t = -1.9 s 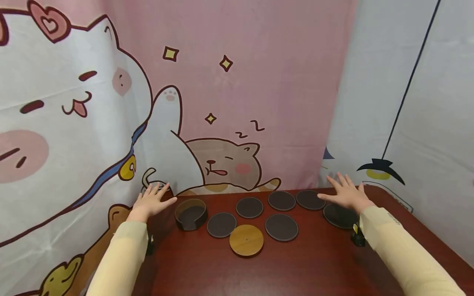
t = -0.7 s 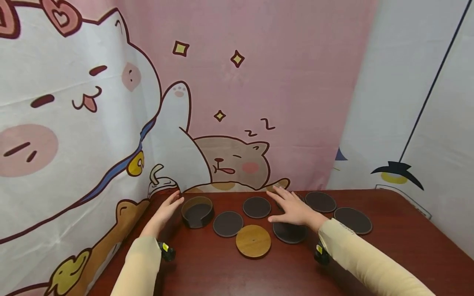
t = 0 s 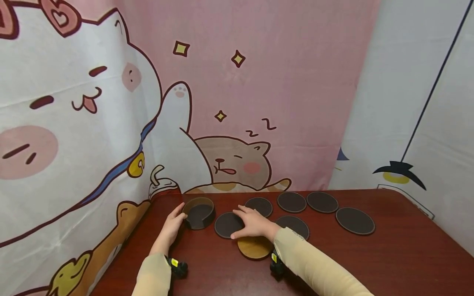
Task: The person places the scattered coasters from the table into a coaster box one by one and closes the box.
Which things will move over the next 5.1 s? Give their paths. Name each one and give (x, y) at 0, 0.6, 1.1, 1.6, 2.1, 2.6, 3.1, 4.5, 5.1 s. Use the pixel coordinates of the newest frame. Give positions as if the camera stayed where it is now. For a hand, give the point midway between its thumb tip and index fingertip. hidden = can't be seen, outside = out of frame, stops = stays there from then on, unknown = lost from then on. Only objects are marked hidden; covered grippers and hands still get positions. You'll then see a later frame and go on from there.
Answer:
dark round coaster: (229, 225) (229, 225) (228, 226) (232, 213) (233, 202) (229, 202) (216, 207) (200, 217) (202, 219)
right hand: (237, 223) (232, 229) (232, 228) (235, 215) (236, 205) (232, 205) (219, 209) (206, 217) (226, 215)

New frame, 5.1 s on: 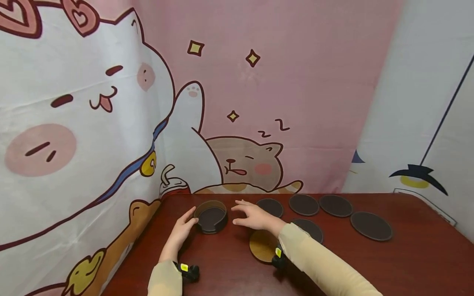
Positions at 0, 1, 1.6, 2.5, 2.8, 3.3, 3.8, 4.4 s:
dark round coaster: (308, 230) (308, 230) (308, 230) (306, 233) (306, 233) (304, 222) (300, 211) (280, 209)
right hand: (238, 216) (302, 231) (306, 236) (306, 235) (306, 235) (304, 225) (301, 214) (282, 212)

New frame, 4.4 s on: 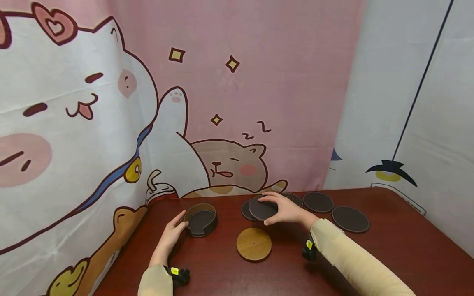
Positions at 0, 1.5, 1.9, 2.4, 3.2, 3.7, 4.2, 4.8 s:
dark round coaster: (263, 208) (214, 214) (208, 217) (201, 215) (200, 222) stops
right hand: (266, 211) (217, 215) (211, 218) (208, 219) (216, 212) (243, 207) (252, 212) (255, 213)

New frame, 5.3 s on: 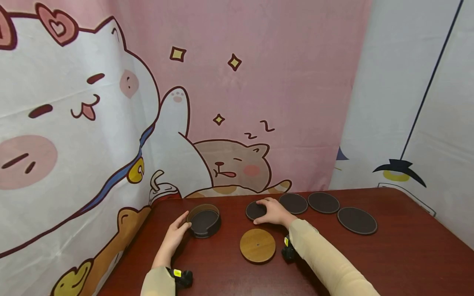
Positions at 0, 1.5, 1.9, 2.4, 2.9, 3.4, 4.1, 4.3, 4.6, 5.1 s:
dark round coaster: (258, 211) (253, 197) (239, 202) (224, 208) (216, 213) (212, 211) (207, 218) (207, 218) (206, 219) (203, 221)
right hand: (260, 213) (256, 200) (243, 204) (228, 210) (220, 216) (216, 213) (211, 221) stops

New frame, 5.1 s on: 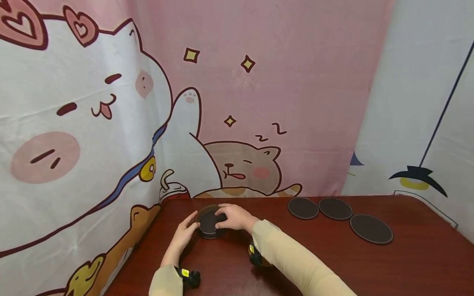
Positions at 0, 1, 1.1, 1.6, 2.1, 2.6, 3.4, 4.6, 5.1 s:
dark round coaster: (303, 208) (303, 208) (303, 208) (303, 208) (303, 208) (303, 209) (300, 192) (254, 200) (236, 208)
right hand: (221, 222) (278, 200) (285, 200) (299, 205) (300, 209) (301, 211) (299, 195) (256, 204) (238, 211)

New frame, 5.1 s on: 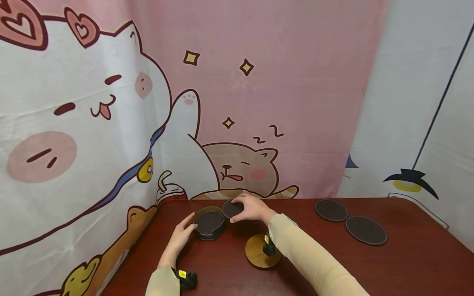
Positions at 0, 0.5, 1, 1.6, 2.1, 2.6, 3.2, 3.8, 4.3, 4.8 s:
dark round coaster: (234, 210) (224, 218) (215, 219) (209, 222) stops
dark round coaster: (366, 230) (366, 230) (366, 230) (366, 230) (366, 230) (366, 230) (366, 230) (366, 230) (364, 227) (360, 221)
right hand: (236, 213) (227, 221) (219, 224) (222, 222) (261, 208) (314, 203) (363, 219) (365, 229) (364, 228) (361, 224)

